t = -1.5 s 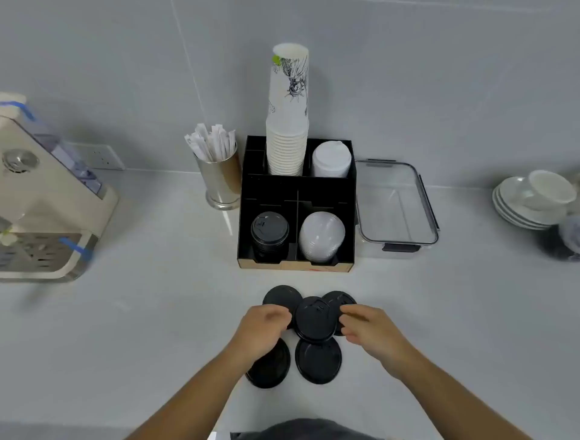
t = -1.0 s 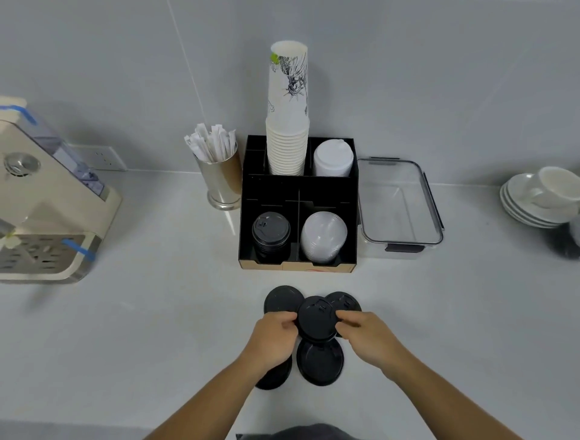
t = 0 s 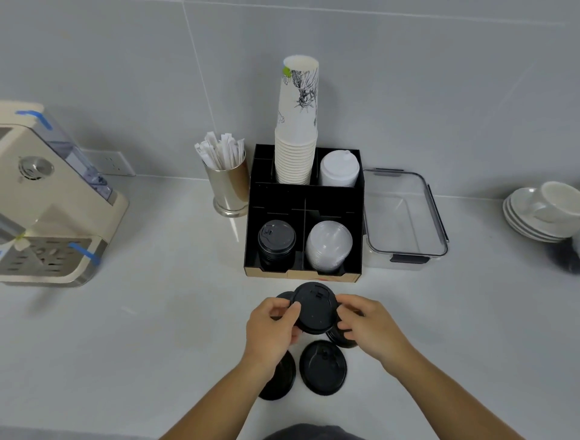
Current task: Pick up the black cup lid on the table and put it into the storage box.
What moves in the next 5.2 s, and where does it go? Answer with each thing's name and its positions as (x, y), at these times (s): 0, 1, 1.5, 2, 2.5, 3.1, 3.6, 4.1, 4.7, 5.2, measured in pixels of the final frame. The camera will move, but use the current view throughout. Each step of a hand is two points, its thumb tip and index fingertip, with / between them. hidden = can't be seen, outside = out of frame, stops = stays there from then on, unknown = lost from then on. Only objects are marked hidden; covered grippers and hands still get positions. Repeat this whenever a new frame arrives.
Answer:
black cup lid: (314, 307) (284, 246) (277, 234) (271, 229) stops
black cup lid: (285, 298) (285, 298) (285, 298) (285, 298) (285, 298) (285, 298) (285, 298) (288, 310) (287, 304) (278, 285)
left hand: (296, 303)/(293, 304) (272, 253)/(268, 252) (270, 245)/(260, 241) (260, 245)/(269, 234) (263, 246)/(272, 232) (258, 246)/(255, 238) (260, 295)/(266, 289) (270, 312)/(275, 309) (274, 314)/(274, 296) (263, 297)/(264, 270)
right hand: (341, 309)/(330, 299) (293, 234)/(292, 223) (275, 252)/(279, 218) (268, 243)/(272, 215) (271, 248)/(277, 224) (279, 235)/(286, 216) (310, 275)/(306, 268) (307, 300)/(299, 300) (307, 300)/(299, 292) (296, 281)/(293, 277)

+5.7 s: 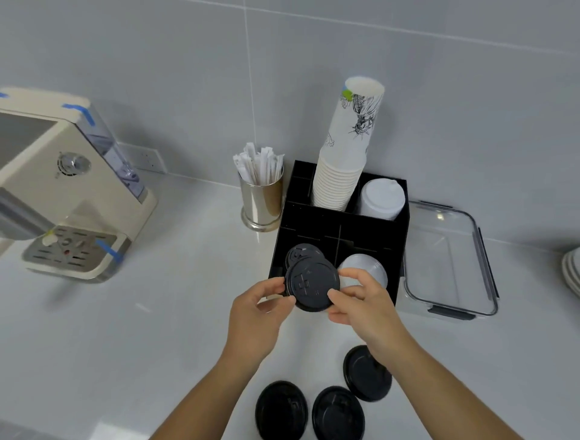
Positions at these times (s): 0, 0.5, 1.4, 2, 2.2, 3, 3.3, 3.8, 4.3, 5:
black cup lid: (313, 283) (311, 260) (305, 259) stops
left hand: (292, 298)/(290, 279) (291, 270)/(294, 254) (298, 273)/(293, 252) (301, 273)/(300, 252) (304, 271)/(302, 251) (293, 267)/(297, 268) (279, 305)/(282, 299) (257, 380)/(262, 378) (274, 387)/(275, 375) (272, 396)/(285, 388)
right hand: (330, 292)/(334, 273) (328, 267)/(322, 251) (320, 266)/(317, 263) (314, 265)/(318, 261) (316, 262)/(317, 252) (331, 267)/(334, 266) (335, 303)/(333, 291) (314, 384)/(312, 371) outside outside

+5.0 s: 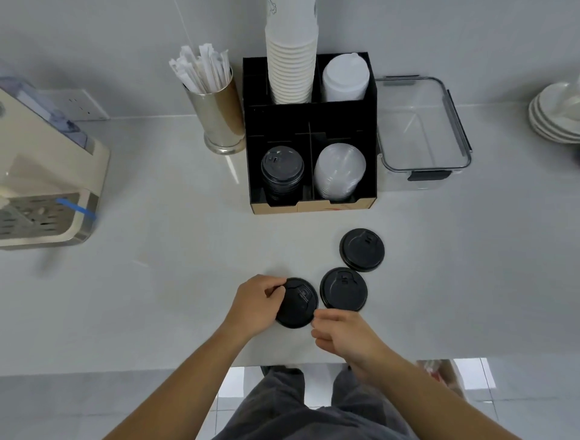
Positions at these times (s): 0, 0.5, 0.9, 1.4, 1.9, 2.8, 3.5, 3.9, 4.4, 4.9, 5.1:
black cup lid: (295, 302) (296, 283) (304, 247) (305, 200) (294, 176) (284, 164) stops
left hand: (280, 288)/(291, 280) (275, 281)/(287, 272) (285, 247)/(288, 233) (282, 201)/(280, 197) (274, 180)/(267, 171) (275, 168)/(279, 152) (274, 178)/(273, 156) (270, 173)/(272, 157) (272, 178)/(263, 170) (282, 221)/(287, 221) (290, 240)/(295, 237)
right hand: (316, 328)/(325, 324) (319, 299)/(312, 287) (325, 251)/(318, 233) (318, 200)/(305, 183) (283, 189)/(290, 145) (278, 176)/(283, 152) (277, 178)/(281, 153) (277, 163)/(283, 150) (301, 148)/(299, 155) (351, 180)/(343, 188) (369, 204)/(363, 205)

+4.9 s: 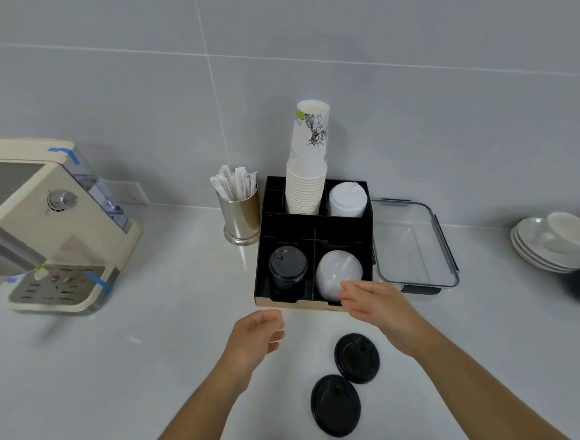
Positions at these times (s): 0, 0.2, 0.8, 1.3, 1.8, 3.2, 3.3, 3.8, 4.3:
black cup lid: (335, 405) (335, 405) (335, 405) (331, 403) (327, 390) (294, 267) (294, 266) (291, 263) (287, 262)
left hand: (280, 321)/(285, 321) (285, 341)/(291, 338) (315, 387)/(319, 385) (321, 398)/(331, 403) (314, 393)/(327, 394) (272, 287)/(283, 266) (273, 285)/(281, 263) (272, 274)/(273, 258) (276, 276)/(283, 254)
right hand: (345, 291)/(338, 296) (361, 315)/(356, 313) (377, 389)/(375, 395) (368, 411)/(359, 420) (363, 393)/(352, 382) (286, 279)/(297, 238) (285, 276)/(295, 237) (282, 272)/(290, 244) (283, 273)/(287, 247)

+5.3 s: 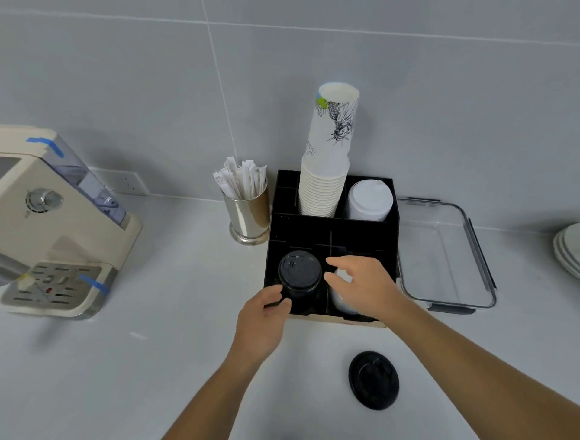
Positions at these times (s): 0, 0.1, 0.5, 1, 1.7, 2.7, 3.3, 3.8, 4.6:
black cup lid: (373, 380) (373, 380) (373, 380) (373, 380) (378, 381) (337, 306) (304, 269) stops
left hand: (287, 298)/(284, 283) (292, 309)/(293, 299) (332, 353)/(338, 351) (365, 364)/(362, 358) (373, 368)/(380, 372) (318, 310)/(317, 316) (290, 277)/(285, 277) (291, 280)/(286, 264) (290, 279)/(280, 262)
right hand: (325, 272)/(325, 257) (346, 284)/(342, 279) (397, 338)/(387, 329) (414, 391)/(414, 399) (402, 392)/(392, 382) (339, 319)/(346, 274) (296, 291)/(304, 241) (296, 288)/(299, 253) (295, 279)/(302, 255)

